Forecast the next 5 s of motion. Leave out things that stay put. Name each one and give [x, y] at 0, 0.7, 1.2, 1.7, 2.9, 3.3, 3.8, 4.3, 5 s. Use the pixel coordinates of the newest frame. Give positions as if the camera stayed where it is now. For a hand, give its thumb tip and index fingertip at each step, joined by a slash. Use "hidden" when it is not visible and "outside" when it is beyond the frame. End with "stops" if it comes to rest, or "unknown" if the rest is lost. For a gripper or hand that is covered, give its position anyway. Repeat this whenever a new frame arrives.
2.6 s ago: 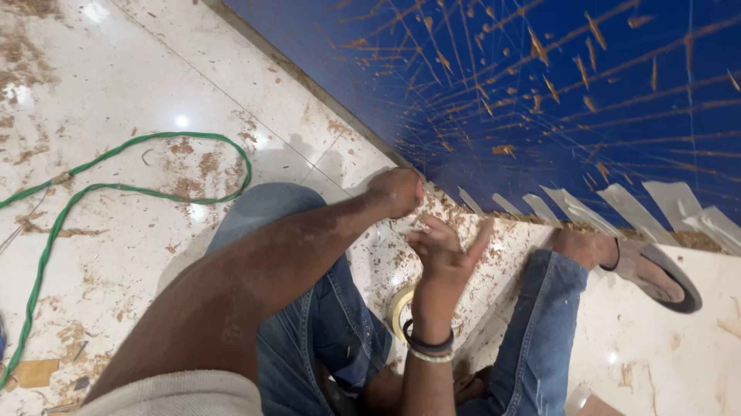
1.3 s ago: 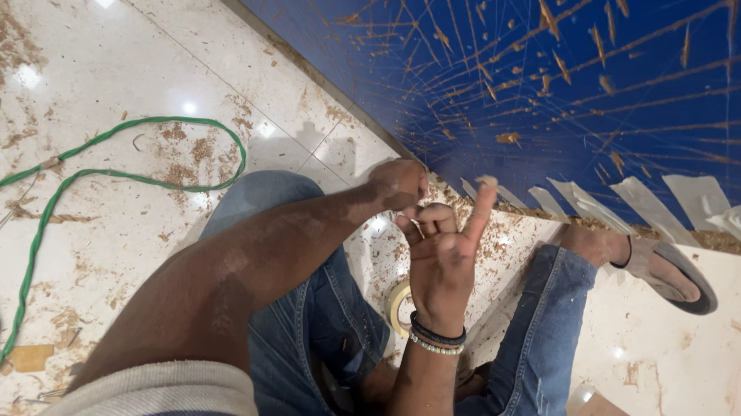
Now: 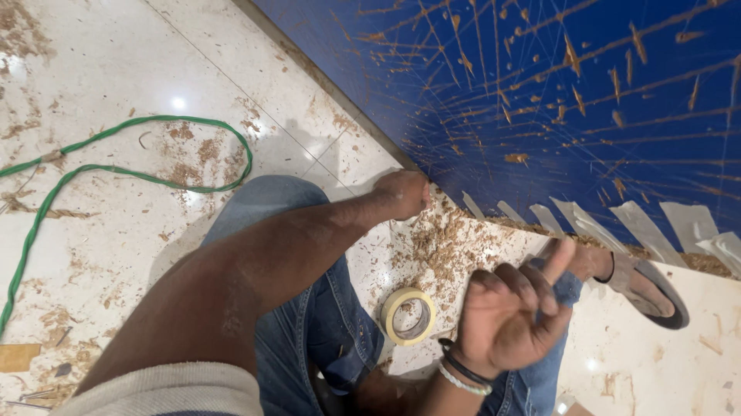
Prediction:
right hand: [566, 302]/[553, 247] [534, 267]/[494, 218] [560, 297]/[526, 232] [598, 310]/[544, 227] [595, 306]/[565, 255] [511, 231]/[584, 233] [513, 236]/[590, 254] [456, 201]/[549, 219] [464, 218]/[558, 227]

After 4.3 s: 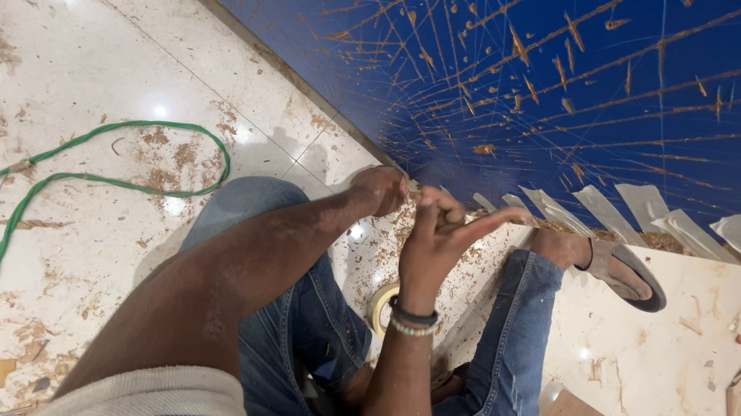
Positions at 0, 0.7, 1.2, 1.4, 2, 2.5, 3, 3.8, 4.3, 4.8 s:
right hand: [432, 195]/[522, 209] [441, 212]/[531, 216] [426, 189]/[520, 210] [444, 223]/[518, 235] [411, 217]/[489, 218] [403, 203]/[492, 208] [431, 187]/[469, 211] [458, 236]/[451, 218] [440, 237]/[439, 207] [412, 212]/[447, 208]

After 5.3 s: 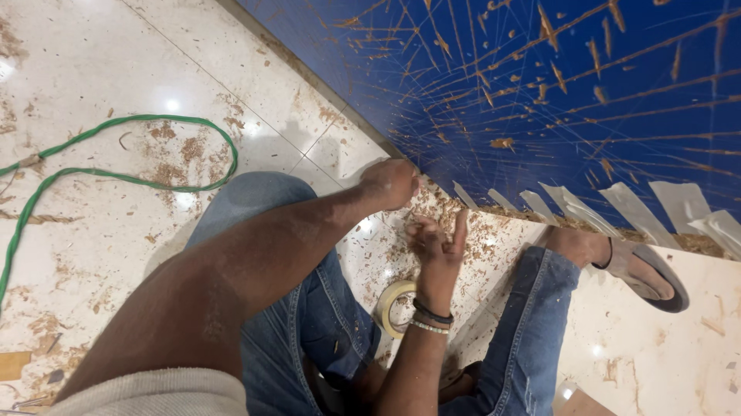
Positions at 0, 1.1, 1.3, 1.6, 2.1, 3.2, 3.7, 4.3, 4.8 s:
small strip of masking tape: hidden [436, 218] [438, 219] [461, 220] [458, 208] hidden hidden hidden hidden
left hand: [421, 181]/[405, 188] [434, 220]/[426, 217] [431, 216]/[428, 212] [428, 214]/[423, 209] [427, 216]/[421, 211] [423, 212]/[417, 206] [414, 196]/[407, 196] [411, 204]/[410, 196] [420, 202]/[407, 196]
right hand: [434, 232]/[461, 216] [434, 225]/[438, 216] [446, 223]/[444, 216] [467, 220]/[465, 219] [459, 213]/[468, 214] [444, 221]/[465, 213] [441, 205]/[451, 193] [455, 210]/[455, 205] [452, 207]/[444, 201]

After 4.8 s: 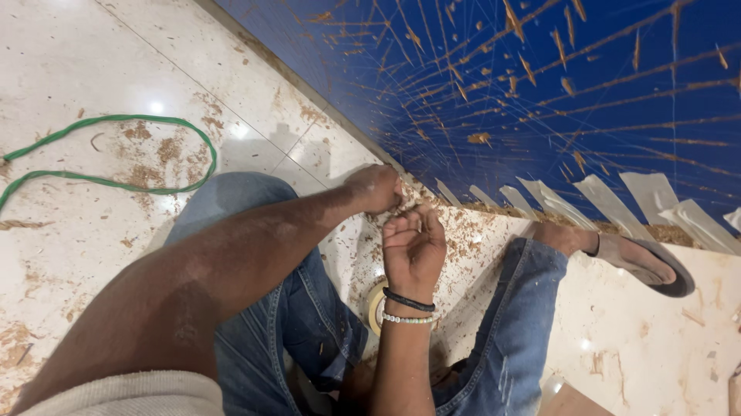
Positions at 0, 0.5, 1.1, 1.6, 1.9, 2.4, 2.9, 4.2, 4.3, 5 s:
left hand: [404, 202]/[392, 197] [397, 205]/[388, 198] [399, 194]/[396, 193] [405, 183]/[402, 189] [404, 197]/[395, 193] [402, 194]/[393, 191] stops
right hand: [435, 206]/[427, 200] [443, 211]/[434, 203] [444, 196]/[438, 198] [421, 185]/[415, 188] [427, 215]/[438, 211] [427, 212]/[444, 206] [436, 226]/[454, 206] [449, 208]/[450, 214] [452, 206]/[454, 212] [451, 209]/[468, 223]

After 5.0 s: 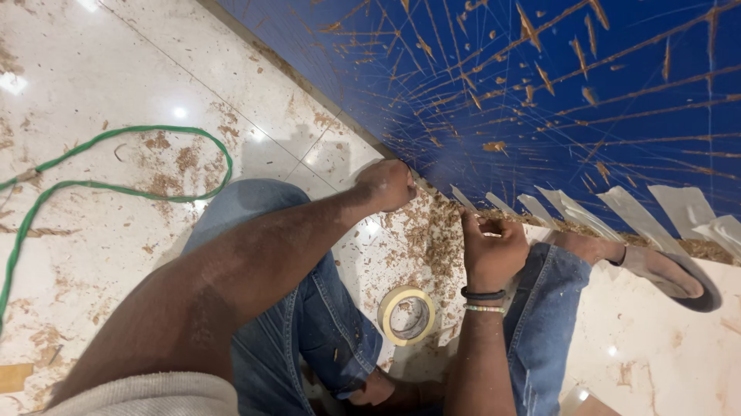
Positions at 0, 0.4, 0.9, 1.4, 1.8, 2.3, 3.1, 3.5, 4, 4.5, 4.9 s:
small strip of masking tape: [469, 211] [474, 213] [462, 206] [473, 210] [465, 209] [458, 211] [446, 215] [463, 218] [467, 212] [486, 220] [463, 206]
left hand: [417, 194]/[407, 193] [418, 195]/[406, 192] [418, 194]/[406, 190] [419, 193]/[406, 188] [423, 190]/[408, 188] [430, 210]/[428, 204] [441, 211]/[434, 214] [438, 216]/[424, 216] [430, 216]/[413, 217] [433, 211]/[420, 212] [426, 213]/[412, 212]
right hand: [468, 213]/[485, 228] [477, 213]/[482, 222] [462, 207]/[482, 222] [474, 209]/[481, 225] [467, 208]/[486, 225] [464, 224]/[463, 221] [454, 220]/[451, 217] [466, 217]/[469, 218] [465, 206]/[481, 221] [487, 216]/[493, 226] [460, 204]/[482, 214]

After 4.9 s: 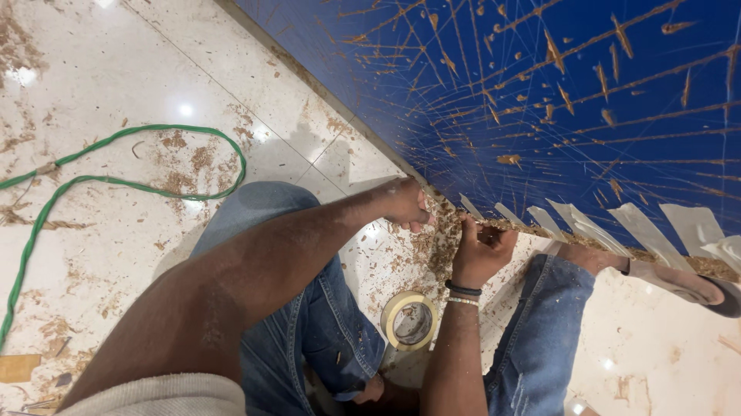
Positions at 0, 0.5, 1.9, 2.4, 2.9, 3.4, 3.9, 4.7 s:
small strip of masking tape: [468, 216] [481, 216] hidden [494, 228] [506, 223] [482, 227] [460, 231] [536, 240]
left hand: [431, 221]/[417, 220] [430, 221]/[416, 221] [438, 222]/[429, 225] [430, 224]/[419, 226] [425, 220]/[414, 222] [428, 221]/[416, 221] [454, 225]/[437, 233] [456, 237]/[429, 238]
right hand: [465, 213]/[487, 224] [483, 212]/[508, 231] [534, 243]/[524, 242] [503, 224]/[507, 232] [508, 222]/[516, 235] [680, 275]/[678, 286] [467, 235]/[469, 229] [541, 246]/[552, 248]

